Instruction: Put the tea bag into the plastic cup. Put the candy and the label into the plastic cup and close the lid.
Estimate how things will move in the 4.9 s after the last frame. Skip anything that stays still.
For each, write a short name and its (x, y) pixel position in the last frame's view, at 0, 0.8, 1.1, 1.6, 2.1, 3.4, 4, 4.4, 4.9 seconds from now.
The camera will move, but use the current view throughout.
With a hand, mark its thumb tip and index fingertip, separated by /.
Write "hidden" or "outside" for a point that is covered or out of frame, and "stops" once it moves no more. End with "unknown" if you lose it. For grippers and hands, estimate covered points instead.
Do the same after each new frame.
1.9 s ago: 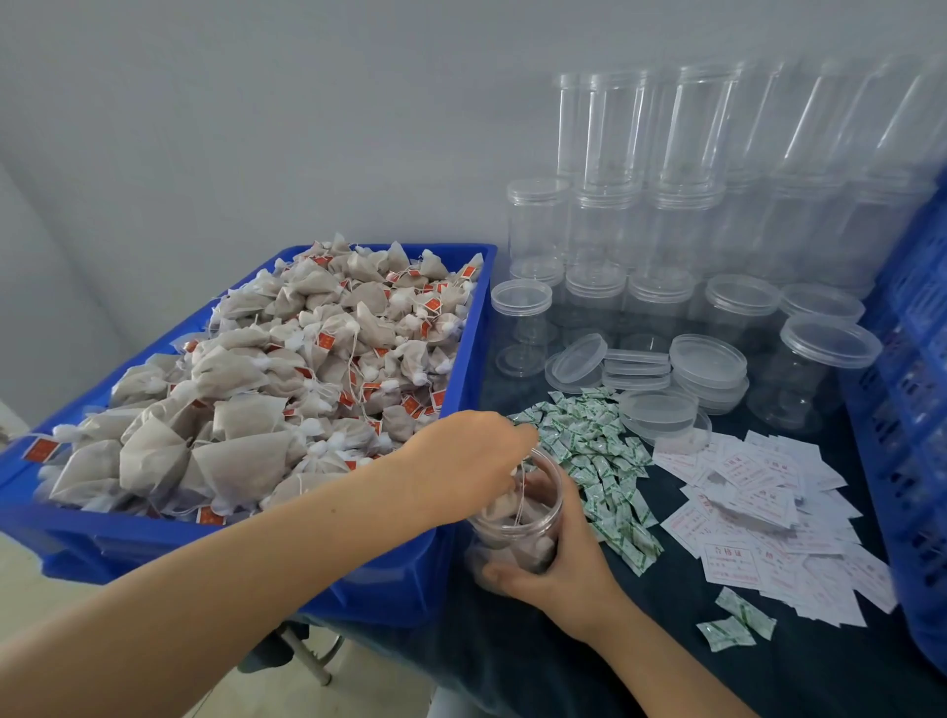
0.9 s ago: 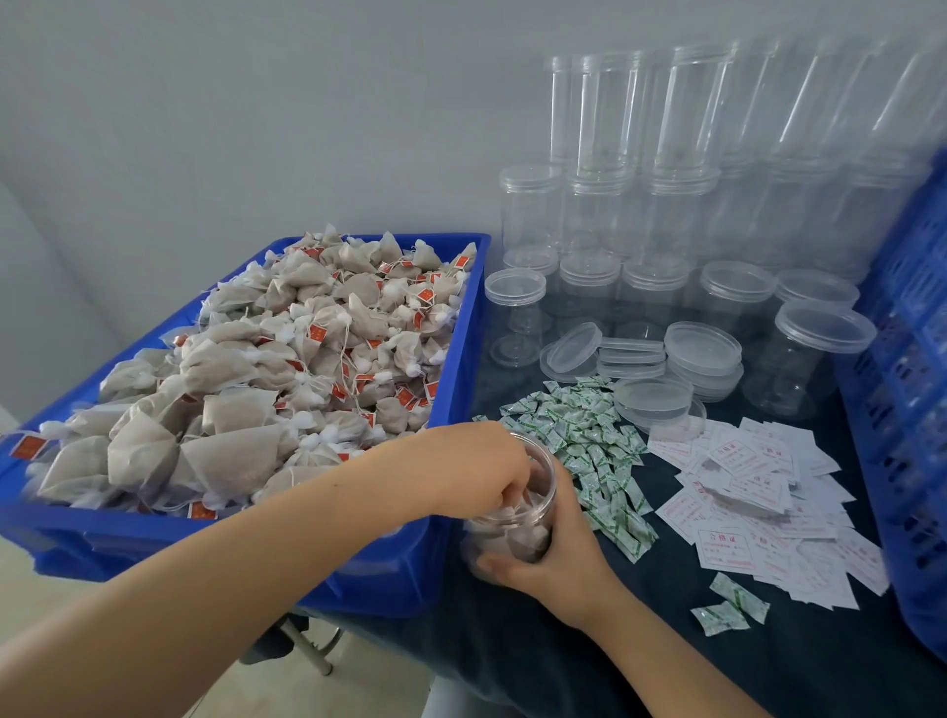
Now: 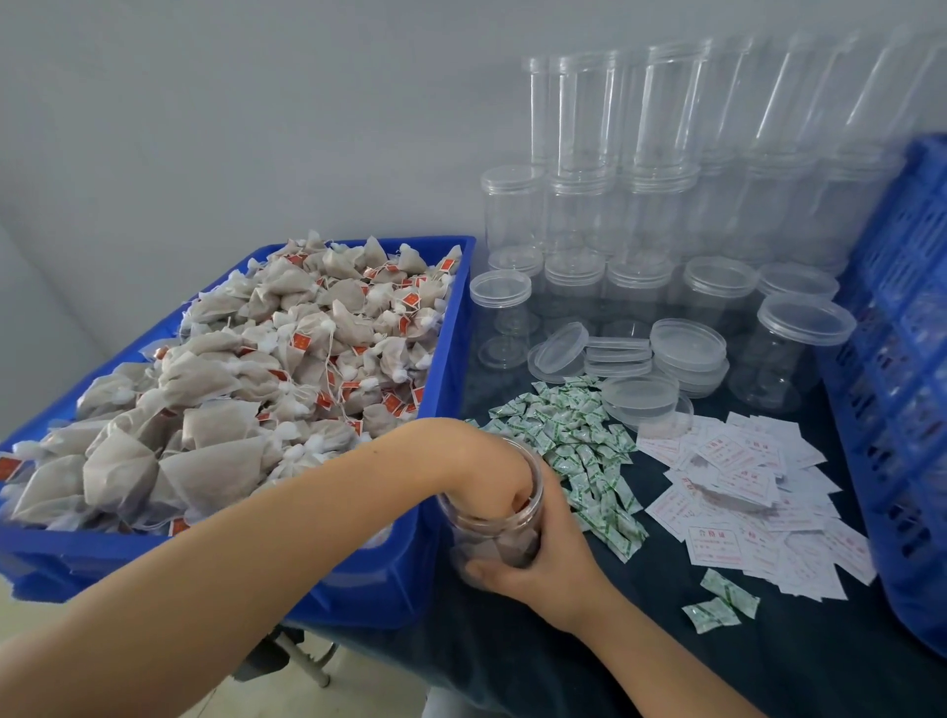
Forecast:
clear plastic cup: (493, 523) (489, 513) (491, 511) (492, 511) (490, 513) (496, 531) (533, 528) (630, 567) (719, 570)
tea bag: (500, 536) (490, 514) (493, 514) (492, 512) (491, 516) (499, 541) (536, 533) (631, 568) (715, 565)
green wrapped candy: hidden hidden (546, 428) (551, 425) (538, 387) hidden hidden (626, 586) (708, 586)
left hand: (503, 513)/(495, 520) (529, 435)/(555, 409) (540, 439)/(552, 422) (549, 438)/(550, 426) (542, 385)/(535, 384) (493, 503)/(493, 508) (631, 408)/(629, 410) (698, 431)/(667, 436) (724, 447)/(696, 442)
right hand: (463, 563)/(501, 447) (460, 565)/(504, 449) (462, 571)/(504, 448) (464, 568)/(504, 447) (456, 561)/(499, 445) (464, 560)/(503, 443) (506, 592)/(546, 470) (601, 635)/(641, 494) (676, 634)/(722, 500)

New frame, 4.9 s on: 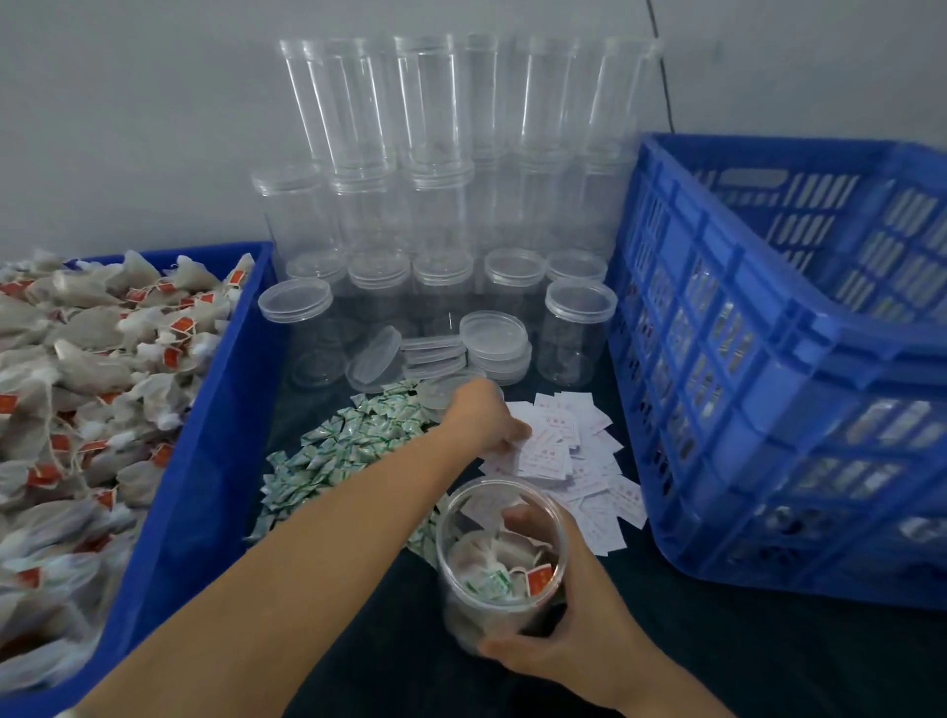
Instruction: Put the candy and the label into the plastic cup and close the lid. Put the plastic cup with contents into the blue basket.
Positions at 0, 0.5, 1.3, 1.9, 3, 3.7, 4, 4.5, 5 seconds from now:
clear plastic cup: (502, 565) (512, 553) (512, 553) (513, 561) (504, 554) outside (946, 139) (902, 321) (868, 339)
green wrapped candy: (493, 585) (506, 569) (509, 561) (491, 576) hidden (722, 73) (882, 156) hidden hidden
white paper label: (536, 440) (527, 426) (513, 483) (513, 545) (504, 549) (773, 68) (925, 153) (887, 338) (851, 359)
left hand: (528, 430)/(506, 429) (517, 416)/(514, 418) (525, 461)/(525, 463) (544, 517)/(531, 516) (554, 633)/(488, 493) (666, 438)/(602, 347) (680, 426)/(659, 369) (692, 403)/(676, 349) (710, 377)/(704, 324)
right hand: (472, 641)/(498, 496) (480, 619)/(509, 484) (486, 617)/(515, 483) (490, 612)/(522, 481) (485, 603)/(448, 441) outside (909, 124)/(913, 64) (913, 347)/(864, 280) (883, 360)/(822, 306)

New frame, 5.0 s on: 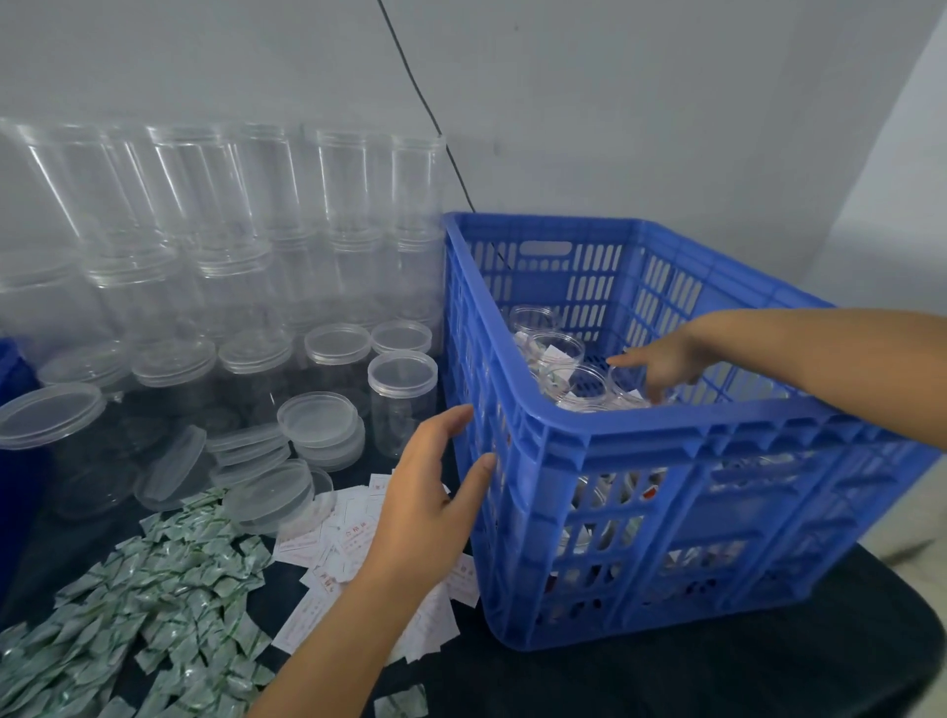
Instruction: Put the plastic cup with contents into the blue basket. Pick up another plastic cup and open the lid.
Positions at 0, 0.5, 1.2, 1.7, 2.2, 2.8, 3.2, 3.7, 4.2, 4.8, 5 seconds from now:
clear plastic cup: (402, 409) (402, 409) (402, 409) (405, 416) (195, 472) (169, 638) (170, 640) outside (112, 717) (113, 666) (120, 645)
clear plastic lid: (402, 373) (402, 373) (402, 373) (404, 382) (193, 401) (193, 580) (196, 581) outside (200, 695) (205, 505) (244, 420)
left hand: (492, 455)/(478, 407) (420, 513)/(421, 475) (192, 601)/(188, 565) (175, 627)/(170, 587) (172, 556)/(91, 482) outside/(111, 632) (206, 699)/(146, 571) outside/(155, 649) outside/(149, 645) outside/(29, 618) (162, 710)/(29, 603)
right hand: (650, 400)/(606, 356) (565, 239)/(536, 226) (353, 361)/(408, 321) (362, 396)/(401, 362) (120, 388)/(212, 375) (78, 576)/(184, 541) (128, 589)/(182, 558) outside/(72, 672) (143, 637)/(188, 672) (166, 563)/(194, 454) (201, 438)/(247, 370)

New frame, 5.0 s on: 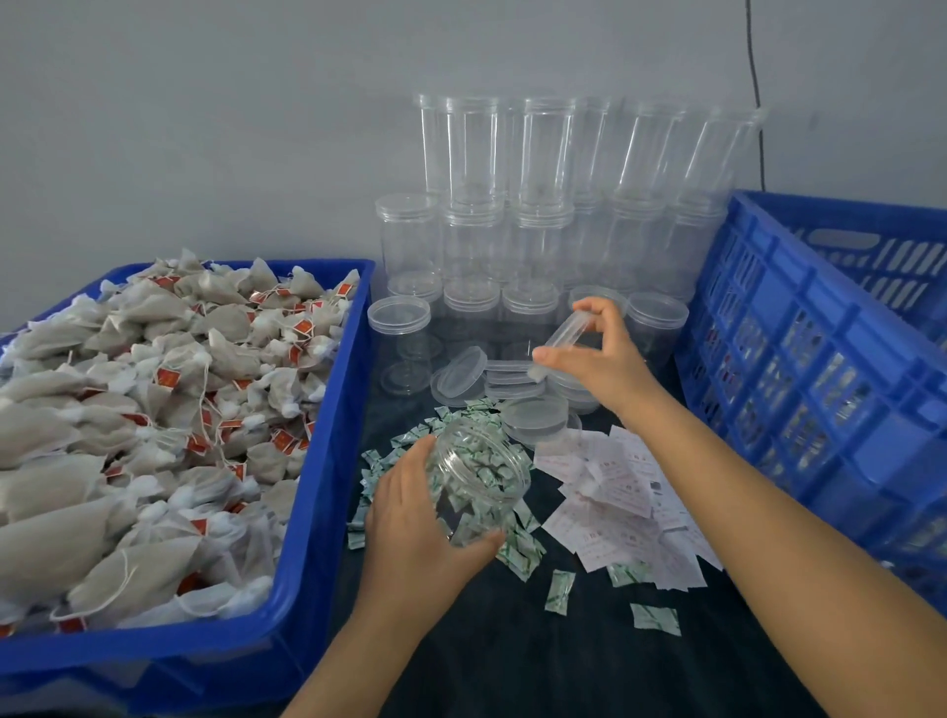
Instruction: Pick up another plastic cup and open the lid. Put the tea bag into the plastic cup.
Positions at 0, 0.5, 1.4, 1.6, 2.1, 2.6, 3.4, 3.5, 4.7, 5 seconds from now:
clear plastic cup: (473, 478) (460, 473) (477, 465) (467, 477) (425, 551) (411, 567) (413, 566) (413, 565) (422, 583) (421, 581)
clear plastic lid: (562, 343) (539, 395) stops
tea bag: hidden hidden hidden hidden hidden hidden (273, 350) (271, 339) (429, 547) (427, 583)
left hand: (507, 530)/(436, 428) (509, 528)/(434, 433) (511, 511)/(431, 418) (508, 520)/(429, 421) (226, 420)/(220, 365) (280, 423)/(302, 372) (270, 349)/(273, 341) (268, 338)/(271, 330) (417, 526)/(433, 535) (431, 548)/(432, 557)
right hand: (532, 350)/(567, 305) (512, 402)/(558, 384) (471, 540)/(499, 396) (445, 544)/(468, 412) (405, 610)/(422, 475) (378, 644)/(419, 474) (384, 626)/(418, 484) (385, 622)/(417, 487) stops

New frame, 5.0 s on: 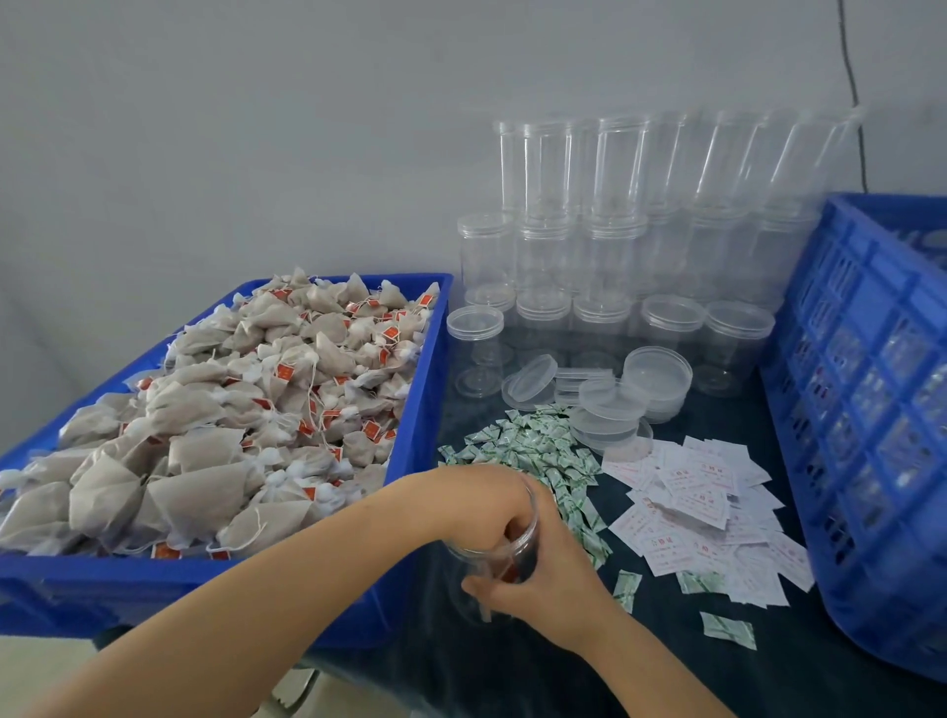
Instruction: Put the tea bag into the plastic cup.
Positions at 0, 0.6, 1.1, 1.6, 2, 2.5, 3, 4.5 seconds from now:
tea bag: (497, 564) (492, 589) (491, 600) (487, 588) (487, 578) (489, 570) (490, 571) (489, 587)
tea bag: hidden hidden hidden hidden hidden hidden (379, 370) (500, 502)
left hand: (501, 532)/(501, 541) (509, 564)/(516, 560) (512, 552)/(517, 554) (418, 347)/(422, 351) (379, 360)/(386, 317) (376, 372)/(378, 356) (379, 377)/(381, 375) (498, 481)/(517, 478)

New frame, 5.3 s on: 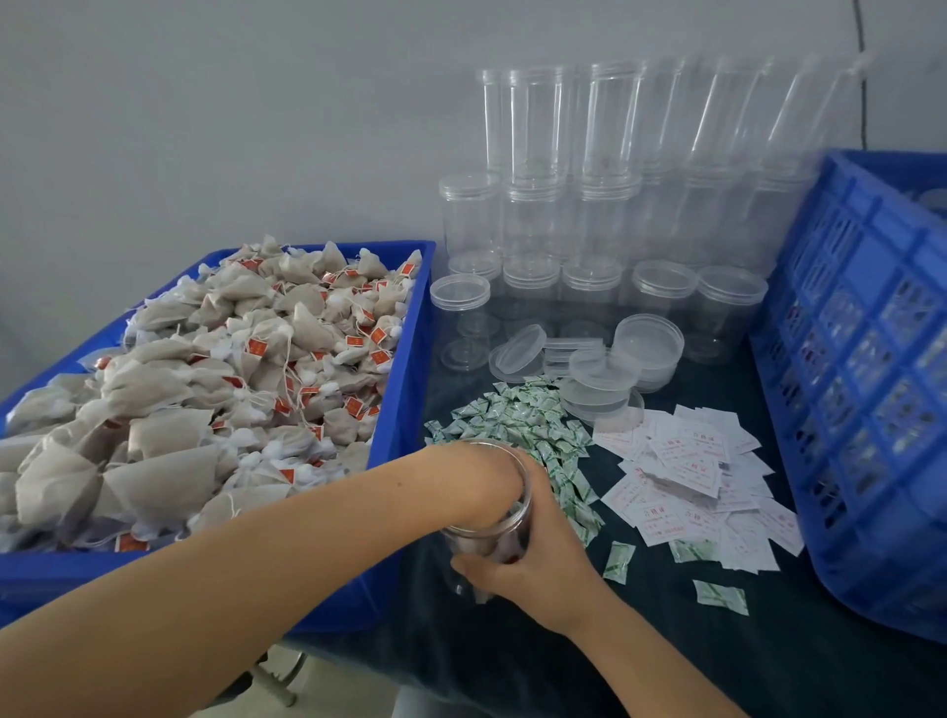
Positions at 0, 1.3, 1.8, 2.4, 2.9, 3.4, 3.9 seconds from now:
tea bag: hidden hidden hidden (175, 433) (136, 465) (212, 402) (382, 389)
left hand: (400, 568)/(400, 500) (486, 464)/(491, 472) (270, 457)/(284, 432) (215, 458)/(173, 450) (152, 502)/(176, 464) (232, 414)/(230, 405) (404, 392)/(377, 385)

